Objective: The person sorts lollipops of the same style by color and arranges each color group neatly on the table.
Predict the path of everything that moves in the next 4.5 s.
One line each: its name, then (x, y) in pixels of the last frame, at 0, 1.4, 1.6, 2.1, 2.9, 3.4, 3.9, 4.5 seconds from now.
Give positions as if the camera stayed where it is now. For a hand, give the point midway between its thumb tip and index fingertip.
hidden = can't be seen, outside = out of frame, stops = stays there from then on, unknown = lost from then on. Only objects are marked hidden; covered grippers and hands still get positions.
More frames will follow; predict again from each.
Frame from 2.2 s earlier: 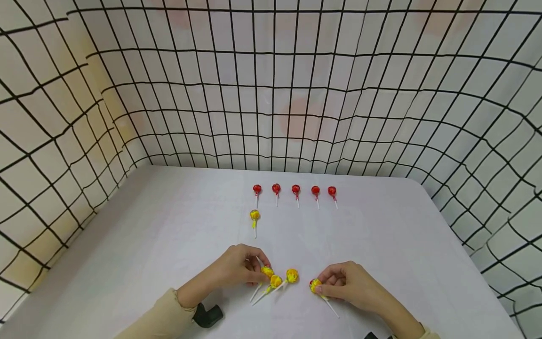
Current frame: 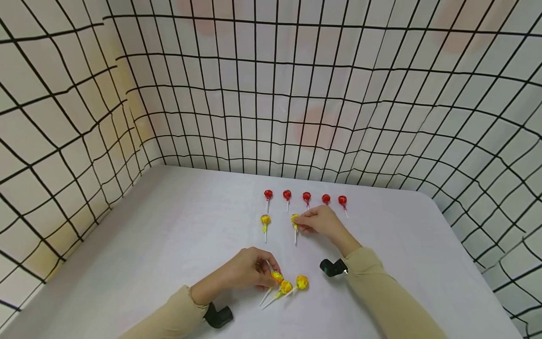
right hand: (299, 220) (293, 221) (293, 220) (292, 220) (294, 223) (300, 235) (309, 259) (310, 276)

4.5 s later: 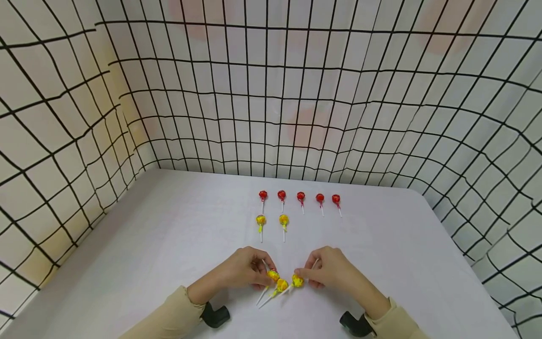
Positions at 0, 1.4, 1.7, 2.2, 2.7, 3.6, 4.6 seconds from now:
yellow lollipop: (271, 279) (272, 279) (272, 279) (271, 274) (276, 251) (307, 224) (308, 222)
yellow lollipop: (296, 282) (299, 288) (301, 289) (304, 290) stops
left hand: (278, 277) (279, 277) (280, 277) (279, 270) (283, 249) (310, 222) (311, 220)
right hand: (305, 274) (305, 285) (305, 285) (308, 286) stops

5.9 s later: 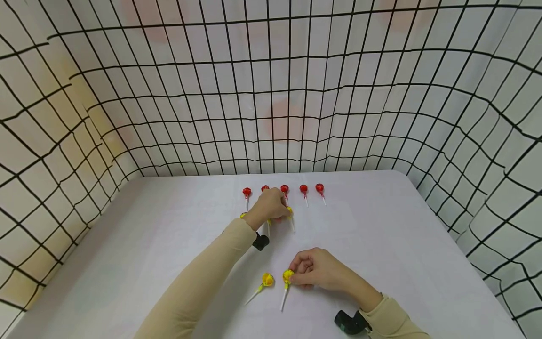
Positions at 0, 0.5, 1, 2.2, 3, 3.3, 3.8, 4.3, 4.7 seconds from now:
left hand: (291, 213) (292, 212) (292, 213) (293, 211) (289, 210) (287, 210) (283, 218) (273, 241) (270, 261)

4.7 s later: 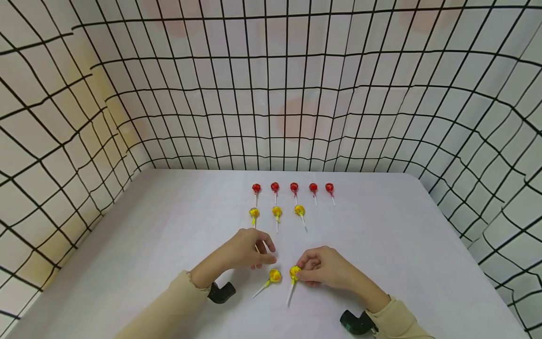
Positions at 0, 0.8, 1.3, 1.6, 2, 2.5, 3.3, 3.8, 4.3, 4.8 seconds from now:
yellow lollipop: (295, 277) (294, 276) (294, 276) (294, 276) (305, 271) (324, 241) (320, 217) stops
left hand: (279, 258) (281, 276) stops
right hand: (300, 273) (300, 272) (301, 272) (301, 272) (312, 266) (330, 238) (325, 213) (322, 210) (322, 210) (326, 209)

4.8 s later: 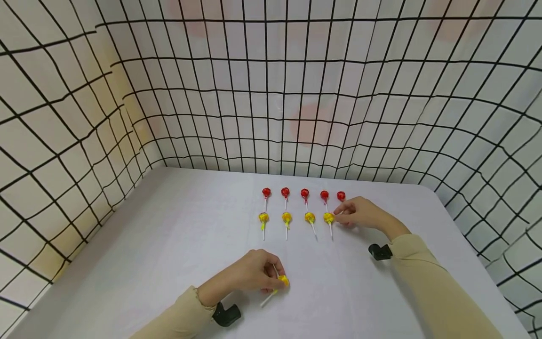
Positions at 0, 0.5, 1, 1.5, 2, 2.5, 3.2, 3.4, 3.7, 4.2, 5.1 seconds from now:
yellow lollipop: (282, 282) (282, 282) (283, 280) (288, 260) (303, 239) (323, 226) (344, 214) (348, 216) (350, 219) (352, 223) (351, 224)
left hand: (287, 283) (288, 283) (287, 279) (293, 260) (308, 239) (327, 223) (348, 212) (351, 212) stops
right hand: (337, 217) (349, 232) (359, 257) (360, 270) (360, 272) stops

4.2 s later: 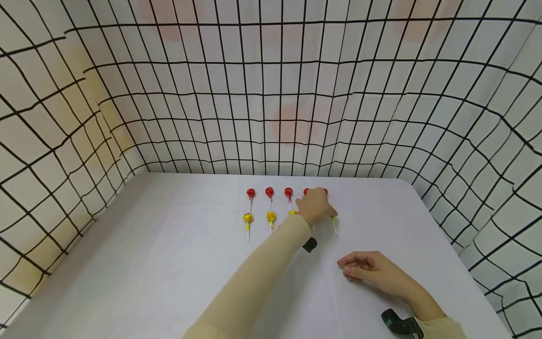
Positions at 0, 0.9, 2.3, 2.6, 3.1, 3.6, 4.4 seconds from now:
left hand: (334, 208) (335, 207) (329, 200) (321, 202) (315, 208) (317, 205) (316, 212)

